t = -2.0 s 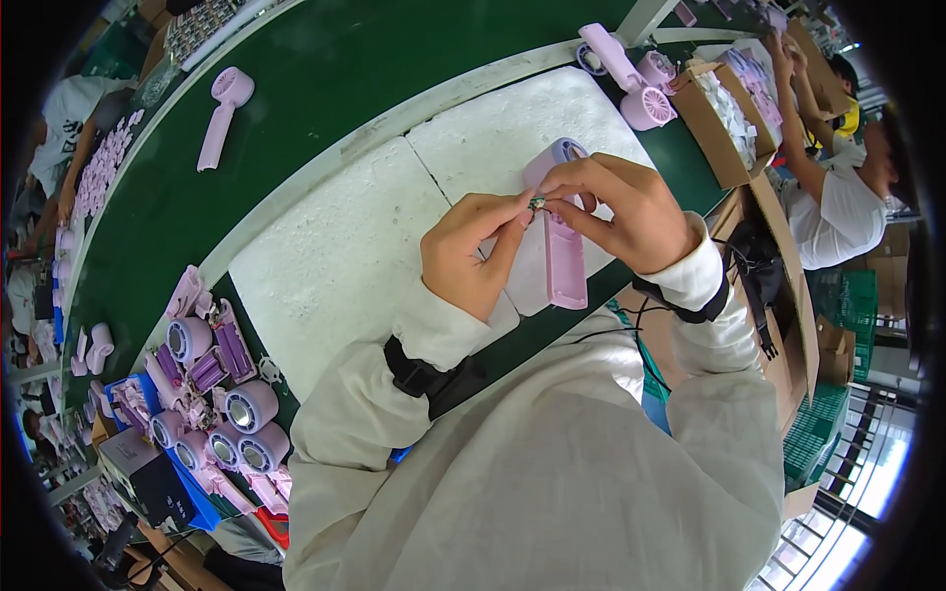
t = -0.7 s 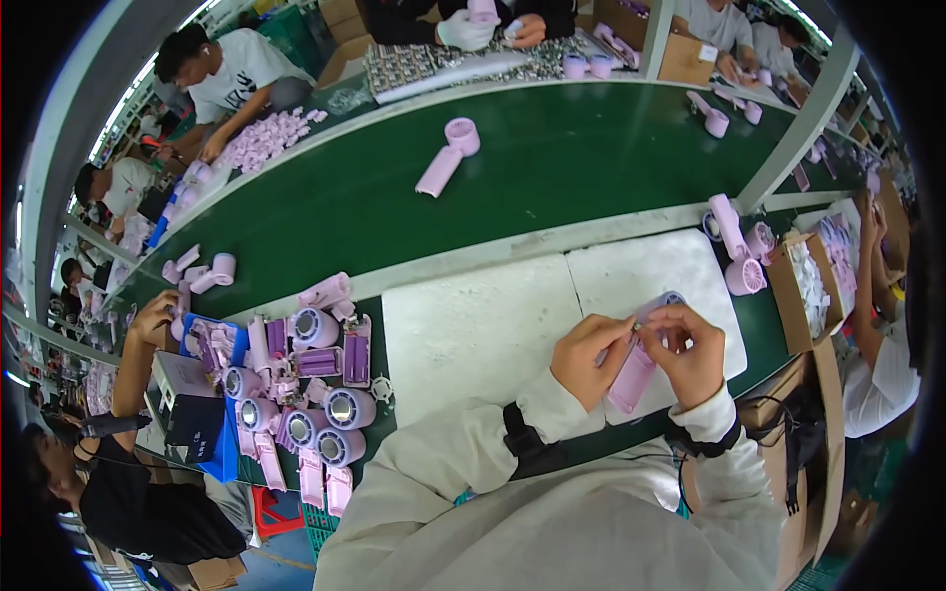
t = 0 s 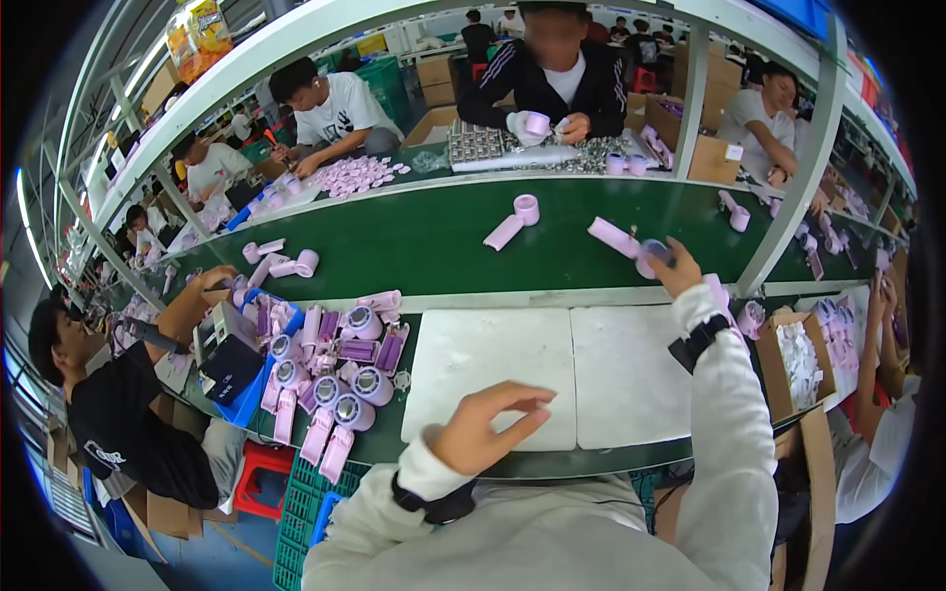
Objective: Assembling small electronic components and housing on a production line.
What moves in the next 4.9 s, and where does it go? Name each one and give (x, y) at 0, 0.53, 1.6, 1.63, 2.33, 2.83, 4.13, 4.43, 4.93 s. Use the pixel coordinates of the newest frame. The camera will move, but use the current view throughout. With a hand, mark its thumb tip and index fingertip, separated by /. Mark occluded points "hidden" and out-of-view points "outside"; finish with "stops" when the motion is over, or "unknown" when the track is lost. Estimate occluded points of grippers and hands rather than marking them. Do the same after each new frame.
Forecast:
pink handheld fan housing: (633, 248) (708, 241) stops
blue bin of circuit boards: hidden (364, 556) (364, 556) (364, 556) (377, 570) (388, 561) (447, 429) (459, 370) (431, 356)
left hand: (539, 425)/(548, 395) (410, 542)/(409, 521) (397, 533)/(376, 522) (391, 535)/(369, 525) outside outside (358, 548)/(352, 520) (418, 463)/(398, 449) (439, 446)/(393, 439)
right hand: (646, 260)/(662, 243) (510, 348)/(481, 299) (647, 403)/(631, 383) (645, 402)/(632, 384) (404, 525)/(413, 502) (412, 531)/(419, 517) (531, 302)/(535, 296) (530, 268)/(533, 265) (499, 265)/(506, 262)

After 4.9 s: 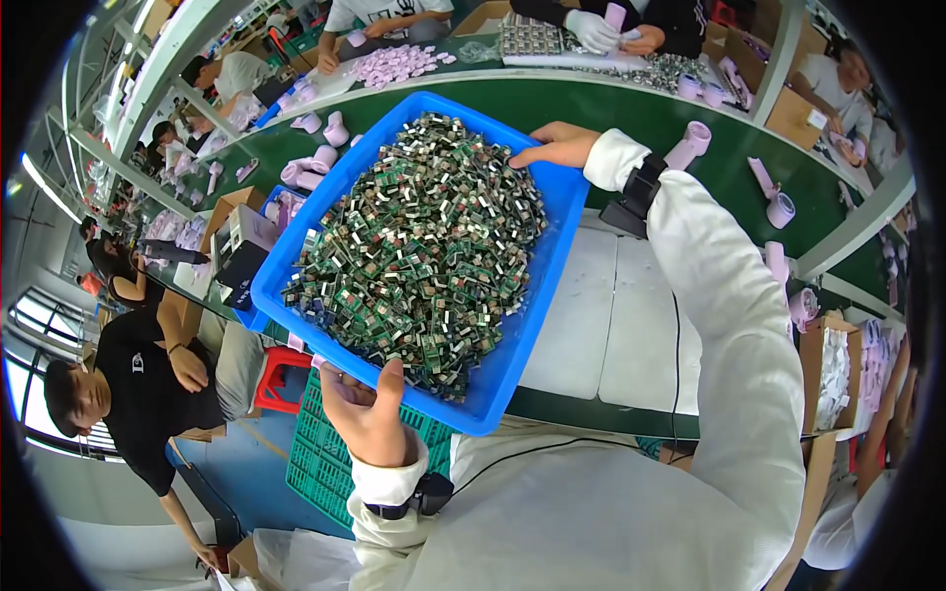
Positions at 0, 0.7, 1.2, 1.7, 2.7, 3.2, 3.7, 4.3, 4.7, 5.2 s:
blue bin of circuit boards: (421, 259) (405, 271) (426, 259) (424, 254) (416, 248) (424, 258) (427, 260) (437, 268) (436, 268) (439, 261)
handful of green circuit boards: hidden hidden hidden (505, 229) (494, 234) (553, 220) (595, 253) (588, 265) stops
small green circuit board: hidden hidden hidden hidden hidden (646, 411) (646, 411) (646, 411) (656, 393) (628, 315)
left hand: (398, 361)/(357, 346) (418, 377)/(360, 354) (419, 377)/(363, 357) (424, 372)/(357, 357) (449, 377)/(363, 357) (428, 372)/(361, 357) (430, 369)/(361, 353) (413, 360)/(361, 345) (414, 359)/(362, 345) (429, 363)/(359, 347)
right hand: (514, 166)/(527, 163) (445, 229)/(424, 190) (461, 259)/(439, 213) (489, 255)/(473, 217) (500, 257)/(477, 214) (548, 233)/(530, 220) (602, 262)/(590, 243) (687, 377)/(682, 344) (657, 403)/(666, 385) (599, 245)/(602, 216)

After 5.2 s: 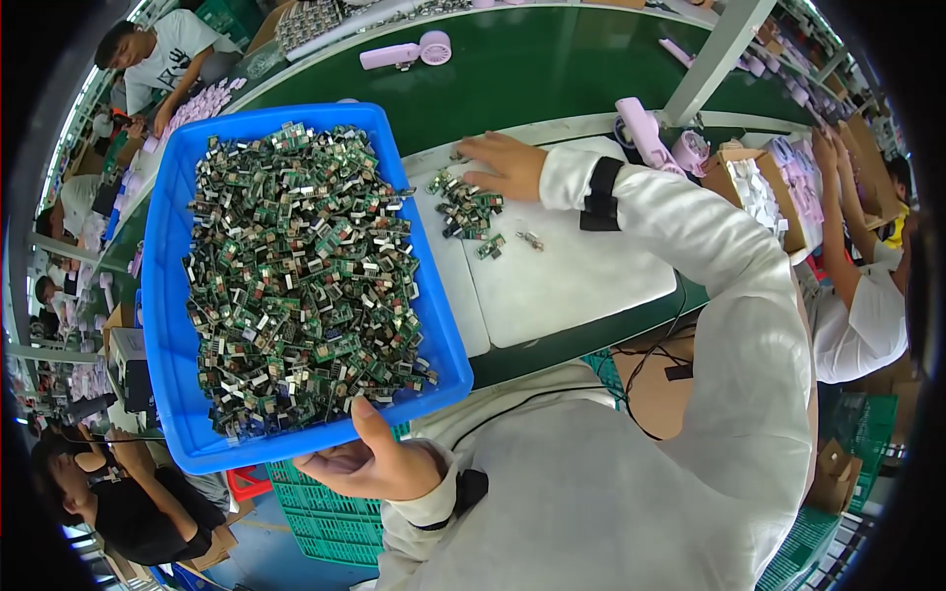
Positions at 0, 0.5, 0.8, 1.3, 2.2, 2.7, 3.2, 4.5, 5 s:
blue bin of circuit boards: (303, 285) (301, 284) (299, 283) (305, 285) (297, 283) (297, 285) (302, 287) (282, 295) (285, 294)
pink handheld fan housing: (646, 140) (646, 140) (646, 140) (646, 140) (532, 153) (484, 163) (484, 163) hidden hidden
pink handheld fan housing: (624, 134) (624, 134) (624, 134) (624, 134) (624, 134) (633, 142) (643, 149) (563, 233) (563, 233)
handful of green circuit boards: (467, 207) (467, 207) (464, 214) (464, 237) (477, 237) stops
left hand: (350, 400)/(279, 417) (349, 400)/(281, 415) (346, 401)/(290, 414) (341, 398)/(294, 407) (354, 392)/(295, 407) (358, 395)/(303, 406) (358, 392)/(300, 410) (369, 384)/(306, 410) (379, 382)/(308, 411)
right hand: (469, 181)/(459, 151) (464, 179)/(456, 153) (446, 206)/(435, 162) (472, 256)/(456, 207) (567, 141)/(546, 127) (523, 110)/(524, 110) (623, 139)/(622, 102) (394, 250)/(360, 218) (379, 258)/(346, 235)

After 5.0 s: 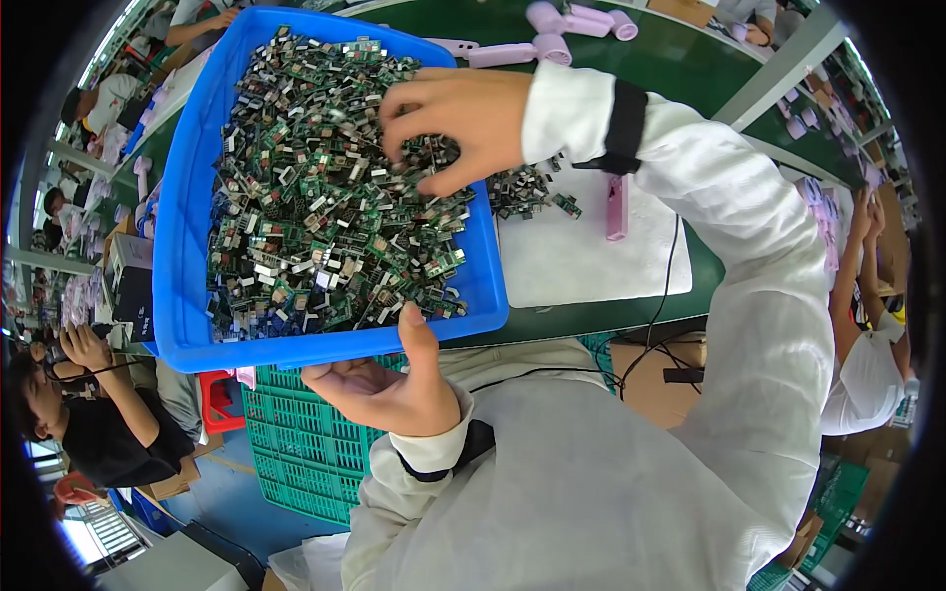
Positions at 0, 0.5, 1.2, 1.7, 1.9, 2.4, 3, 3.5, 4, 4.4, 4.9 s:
blue bin of circuit boards: (328, 195) (330, 196) (325, 190) (324, 195) (326, 195) (328, 198) (325, 194) (317, 224) (326, 228) (315, 236) (327, 207)
handful of green circuit boards: (429, 152) (425, 175) (487, 131) (519, 195) stops
left hand: (408, 306)/(320, 327) (401, 309)/(318, 327) (404, 306)/(320, 326) (409, 306)/(326, 328) (413, 303)/(328, 324) (400, 306)/(323, 326) (417, 303)/(325, 325) (468, 286)/(376, 315) (463, 277)/(388, 307) (456, 288)/(368, 319) (447, 292)/(354, 320)
right hand: (432, 182)/(402, 153) (427, 204)/(401, 168) (477, 163)/(449, 129) (464, 182)/(434, 147) (436, 182)/(402, 139) (475, 155)/(446, 134) (440, 174)/(381, 142) (350, 260)/(255, 240) (384, 211)/(314, 186) (325, 243)/(281, 226) (434, 190)/(412, 173)

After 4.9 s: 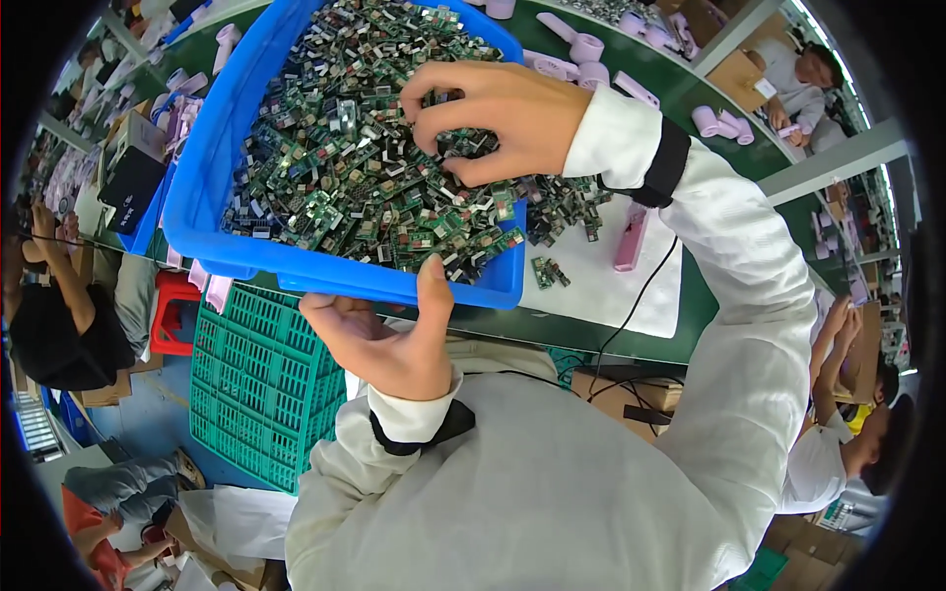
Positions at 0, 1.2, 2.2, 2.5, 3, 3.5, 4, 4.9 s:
blue bin of circuit boards: (355, 148) (355, 146) (359, 137) (387, 130) (376, 145) stops
handful of green circuit boards: hidden hidden hidden hidden (451, 192) (499, 171) (584, 140) (571, 221)
left hand: (441, 264)/(343, 264) (437, 263)/(339, 263) (250, 117)/(240, 122) (242, 126)/(252, 109) (232, 130)/(241, 110) (218, 113)/(232, 89) (218, 115)/(227, 102) (229, 110)/(240, 86)
right hand: (458, 167)/(444, 144) (499, 241)/(507, 274) (491, 271)/(467, 266) (504, 261)/(499, 231) (473, 246)/(427, 152) (488, 195)/(457, 143) (569, 163)/(552, 130) (434, 205)/(403, 99)

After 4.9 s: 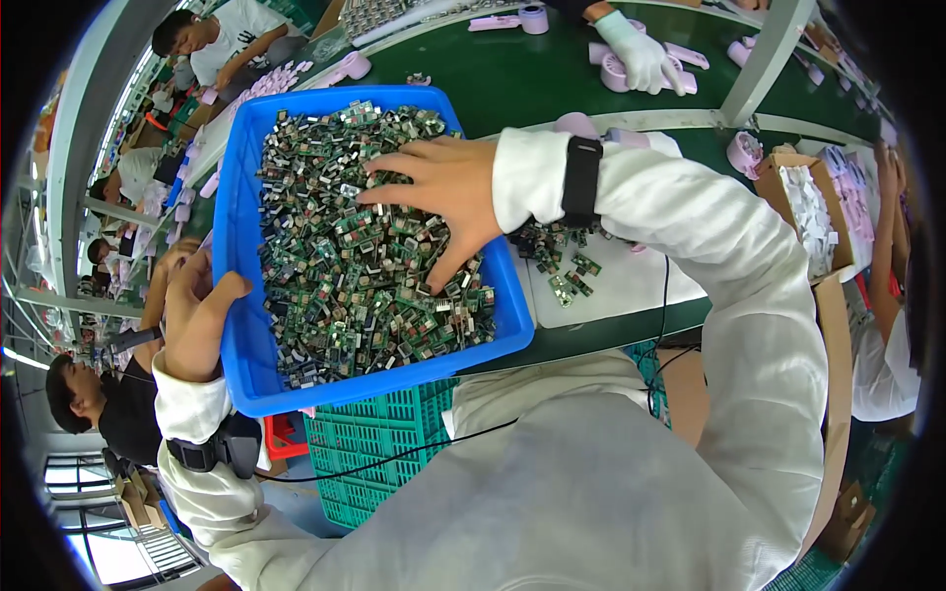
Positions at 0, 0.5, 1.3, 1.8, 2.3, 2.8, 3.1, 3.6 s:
handful of green circuit boards: hidden hidden hidden hidden (390, 233) (390, 225) (391, 212) (413, 186)
left hand: (234, 276)/(233, 250) (228, 279)/(230, 258) (234, 282)/(229, 270) (240, 284)/(233, 272) (238, 284)/(233, 273) (230, 283)/(226, 272) (227, 279)/(221, 264) (231, 276)/(230, 277)
right hand: (437, 271)/(364, 196) (443, 259)/(375, 203) (439, 267)/(356, 208) (449, 265)/(353, 213) (443, 265)/(356, 213) (431, 257)/(356, 214) (426, 244)/(362, 209) (445, 213)/(385, 177)

